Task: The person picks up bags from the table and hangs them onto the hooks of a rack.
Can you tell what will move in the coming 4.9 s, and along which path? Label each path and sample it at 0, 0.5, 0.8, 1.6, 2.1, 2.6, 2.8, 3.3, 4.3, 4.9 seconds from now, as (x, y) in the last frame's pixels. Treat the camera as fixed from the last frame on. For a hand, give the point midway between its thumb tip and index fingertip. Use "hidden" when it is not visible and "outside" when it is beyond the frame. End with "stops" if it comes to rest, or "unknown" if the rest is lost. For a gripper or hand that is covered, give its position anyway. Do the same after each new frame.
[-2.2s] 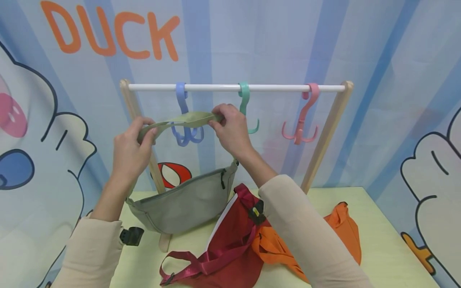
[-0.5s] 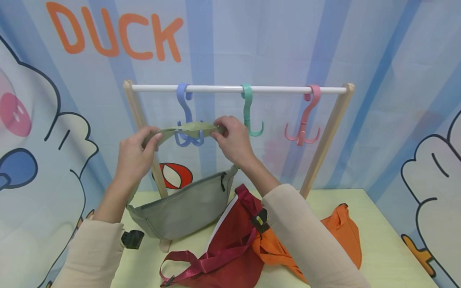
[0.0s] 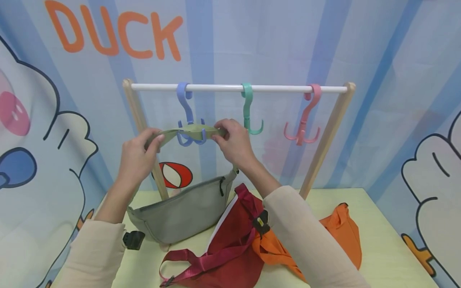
left hand: (169, 137) (169, 138) (169, 139) (169, 138) (171, 137) (173, 140) (172, 141) (170, 133) (178, 141) (178, 143)

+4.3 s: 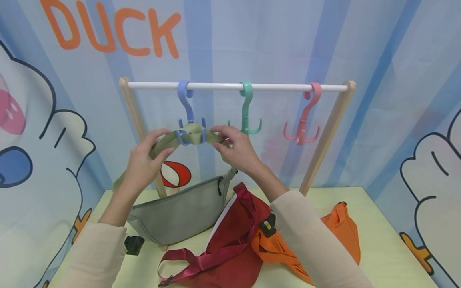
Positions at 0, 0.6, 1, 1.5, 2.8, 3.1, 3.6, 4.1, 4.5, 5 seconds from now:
left hand: (176, 141) (177, 143) (176, 144) (177, 141) (179, 146) (178, 146) (176, 148) (173, 152) (169, 153) (170, 158)
right hand: (213, 138) (213, 141) (212, 143) (213, 143) (213, 145) (213, 146) (215, 149) (216, 152) (216, 154) (215, 157)

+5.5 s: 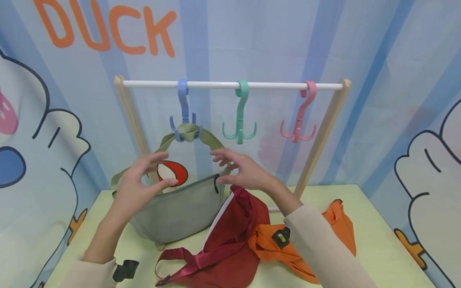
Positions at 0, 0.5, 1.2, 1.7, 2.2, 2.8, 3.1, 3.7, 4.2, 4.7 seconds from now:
left hand: (176, 166) (182, 174) (188, 187) (195, 197) (203, 207) (218, 223) (222, 230) (226, 234) (226, 238) (226, 240)
right hand: (215, 165) (222, 175) (228, 188) (232, 202) (236, 211) (241, 221) (242, 223) (243, 224) stops

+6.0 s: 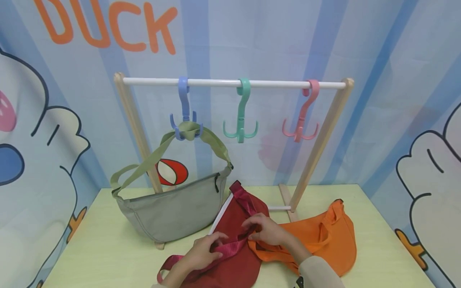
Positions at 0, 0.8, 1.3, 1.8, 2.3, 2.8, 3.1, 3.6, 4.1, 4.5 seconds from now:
left hand: (226, 239) (222, 236) (219, 233) (216, 231) (213, 226) (210, 223) (210, 221) (208, 218) (206, 213) (204, 210)
right hand: (244, 226) (243, 225) (243, 223) (242, 220) (241, 215) (240, 209) (239, 206) (240, 203) (241, 199) (241, 196)

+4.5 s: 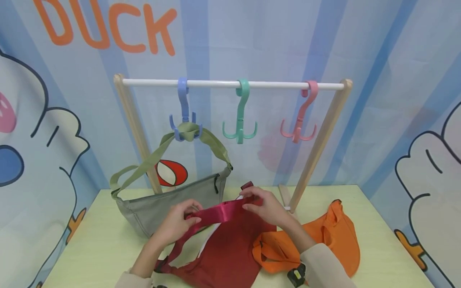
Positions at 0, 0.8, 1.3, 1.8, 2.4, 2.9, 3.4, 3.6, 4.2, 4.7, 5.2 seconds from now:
left hand: (204, 210) (211, 207) (216, 208) (215, 206) (212, 203) (210, 199) (210, 194) (210, 193) (210, 188) stops
right hand: (241, 196) (239, 193) (239, 193) (240, 193) (239, 192) (239, 189) (240, 187) (240, 186) (241, 182) stops

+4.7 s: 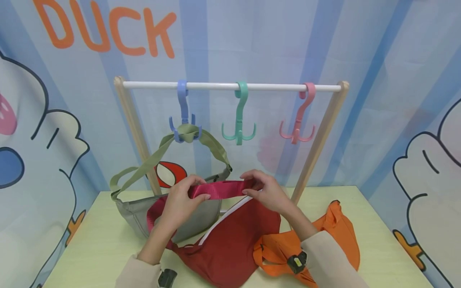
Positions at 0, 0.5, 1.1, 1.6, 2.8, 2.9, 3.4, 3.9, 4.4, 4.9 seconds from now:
dark red waist bag: (229, 242) (229, 242) (229, 241) (229, 239) (228, 235) (228, 234) (227, 232) (226, 230) (226, 229) (227, 227)
left hand: (209, 187) (208, 187) (208, 185) (207, 181) (207, 173) (208, 172) (209, 170) (211, 169) (213, 166) (214, 164)
right hand: (240, 182) (241, 183) (243, 183) (244, 179) (245, 170) (245, 169) (248, 166) (249, 165) (251, 163) (253, 160)

